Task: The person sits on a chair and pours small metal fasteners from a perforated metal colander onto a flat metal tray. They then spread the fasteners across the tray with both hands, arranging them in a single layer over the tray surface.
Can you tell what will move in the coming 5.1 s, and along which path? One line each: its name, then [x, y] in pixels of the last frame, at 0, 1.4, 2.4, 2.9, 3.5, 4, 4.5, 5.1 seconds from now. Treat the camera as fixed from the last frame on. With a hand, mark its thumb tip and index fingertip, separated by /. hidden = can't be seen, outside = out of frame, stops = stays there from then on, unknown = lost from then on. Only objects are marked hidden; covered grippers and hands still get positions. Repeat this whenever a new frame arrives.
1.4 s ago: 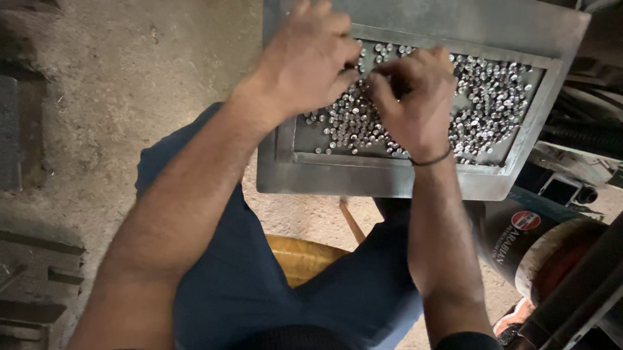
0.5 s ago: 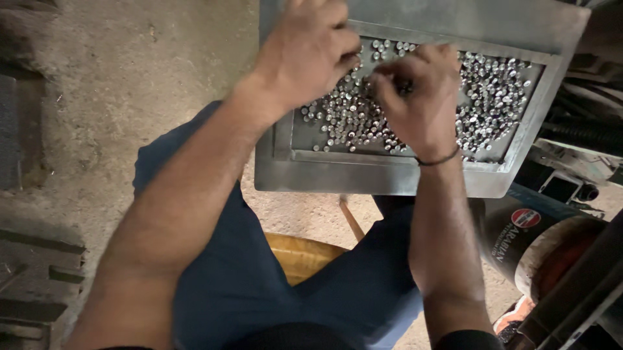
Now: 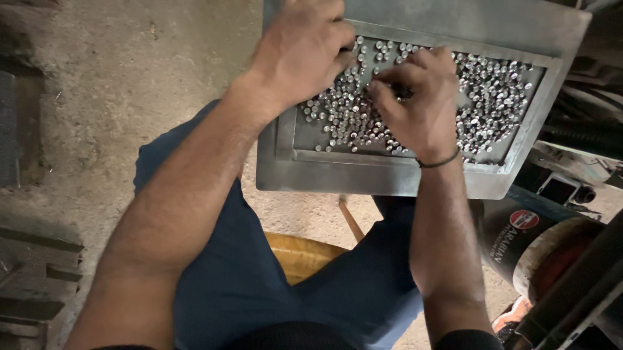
left hand: [352, 62]/[342, 47] [354, 76]/[352, 69] [356, 84]/[354, 72] [354, 97]/[349, 80] [347, 70]/[339, 56] [345, 77]/[338, 70] [344, 62]/[337, 53] [328, 67]/[327, 54]
right hand: [376, 83]/[382, 79] [378, 84]/[384, 79] [365, 96]/[372, 93] [367, 87]/[375, 83] [377, 83]/[380, 83] [368, 85]/[375, 83] [367, 85]/[371, 87] [360, 98]/[365, 97]

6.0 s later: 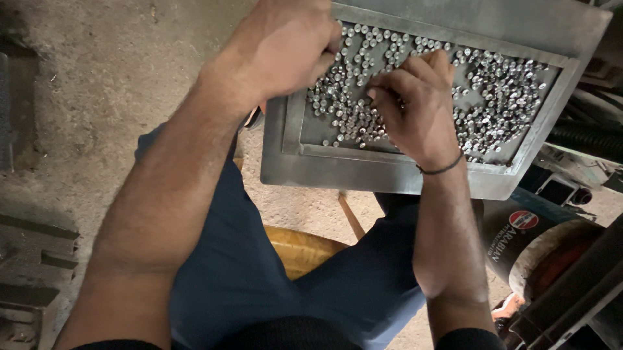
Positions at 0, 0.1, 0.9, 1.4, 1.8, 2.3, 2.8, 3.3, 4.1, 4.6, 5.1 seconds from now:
left hand: [323, 55]/[322, 51] [326, 46]/[327, 34] [324, 38]/[319, 24] [321, 46]/[319, 30] [322, 30]/[319, 20] [332, 43]/[336, 32] [329, 43]/[331, 32] [329, 48]/[330, 37] [329, 56]/[330, 46] [336, 47]/[331, 36] [329, 54]/[330, 42]
right hand: [374, 89]/[377, 88] [370, 85]/[375, 81] [347, 73]/[352, 69] [348, 60]/[353, 60] [354, 58]/[360, 57] [357, 60]/[362, 62] [344, 64]/[351, 66] [349, 76]/[355, 74] [352, 73]/[358, 74] [364, 65]/[368, 67] [356, 71]/[361, 71]

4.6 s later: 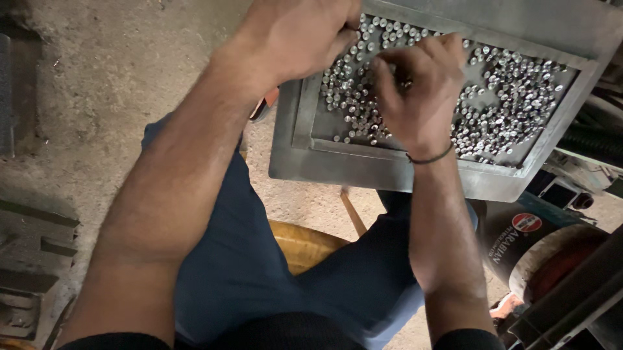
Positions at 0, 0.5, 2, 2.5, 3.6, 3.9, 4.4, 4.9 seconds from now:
left hand: [352, 40]/[347, 28] [343, 48]/[345, 35] [348, 51]/[344, 41] [326, 44]/[335, 34] [339, 37]/[345, 24] [341, 44]/[347, 31] [340, 38]/[346, 29] [337, 38]/[340, 31]
right hand: [379, 60]/[383, 62] [370, 66]/[376, 66] [360, 85]/[366, 82] [365, 79]/[370, 80] [352, 76]/[359, 76] [359, 79]/[363, 78] [358, 87]/[350, 73] [367, 92]/[368, 88]

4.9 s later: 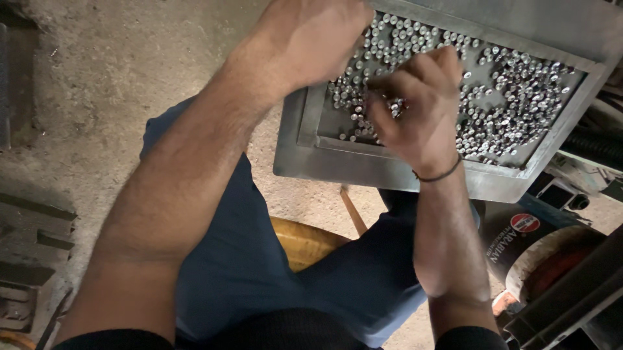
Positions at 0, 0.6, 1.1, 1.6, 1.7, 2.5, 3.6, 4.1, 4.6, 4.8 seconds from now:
left hand: [345, 33]/[348, 25] [346, 54]/[348, 44] [349, 50]/[350, 37] [341, 65]/[349, 48] [334, 73]/[348, 59] [337, 61]/[346, 52] [344, 61]/[348, 49] [336, 62]/[340, 50] [340, 71]/[346, 66] [337, 70]/[346, 64]
right hand: [375, 89]/[376, 84] [376, 82]/[379, 82] [358, 108]/[363, 101] [362, 152]/[362, 145] [364, 144]/[362, 138] [369, 77]/[373, 77] [382, 64]/[389, 62] [383, 76]/[387, 77] [379, 104]/[380, 101] [382, 99]/[383, 96]

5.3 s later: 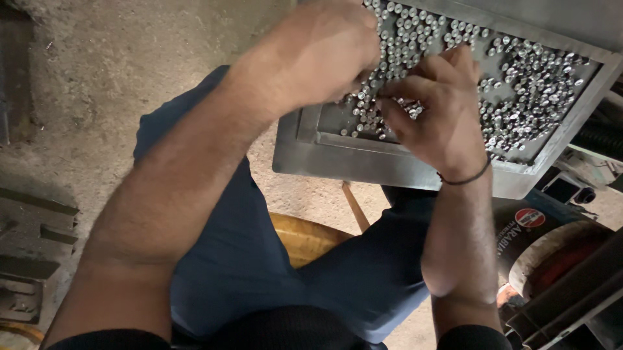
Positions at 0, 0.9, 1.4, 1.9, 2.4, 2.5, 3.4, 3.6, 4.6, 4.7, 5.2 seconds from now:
left hand: [348, 75]/[355, 67] [373, 88]/[364, 70] [362, 62]/[358, 56] [358, 88]/[351, 83] [359, 112]/[353, 113] [363, 113]/[357, 115] [338, 38]/[335, 27] [335, 59]/[341, 41] [343, 51]/[347, 37] [344, 52]/[346, 40] [337, 41]/[336, 33]
right hand: [388, 100]/[390, 94] [402, 80]/[408, 76] [399, 85]/[405, 84] [396, 87]/[401, 87] [408, 81]/[411, 79] [409, 79]/[412, 78] [396, 71]/[400, 71] [365, 105]/[369, 100] [369, 99]/[370, 96] [374, 92]/[377, 92] [363, 109]/[365, 103]

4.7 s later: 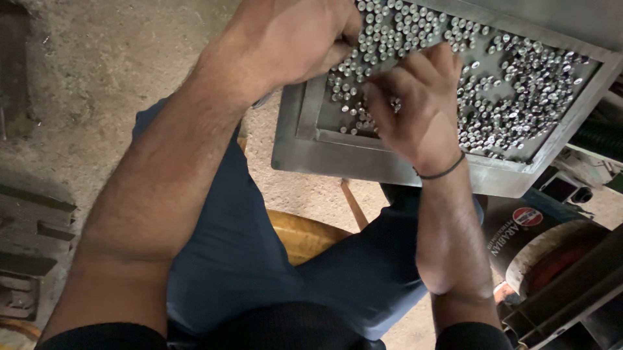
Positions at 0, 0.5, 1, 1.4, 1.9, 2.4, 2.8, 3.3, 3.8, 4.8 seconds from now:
left hand: [344, 48]/[346, 36] [337, 36]/[336, 29] [315, 71]/[325, 64] [317, 63]/[332, 57] [316, 63]/[331, 62] [323, 52]/[337, 44] [326, 60]/[335, 44] [327, 63]/[342, 54] [312, 67]/[328, 62] unknown
right hand: [374, 89]/[377, 89] [363, 106]/[365, 99] [363, 93]/[367, 90] [357, 99]/[363, 96] [360, 96]/[365, 92] [352, 99]/[357, 96] [355, 101]/[358, 96] [355, 106]/[361, 100] [361, 113]/[363, 105] [397, 88]/[398, 89]

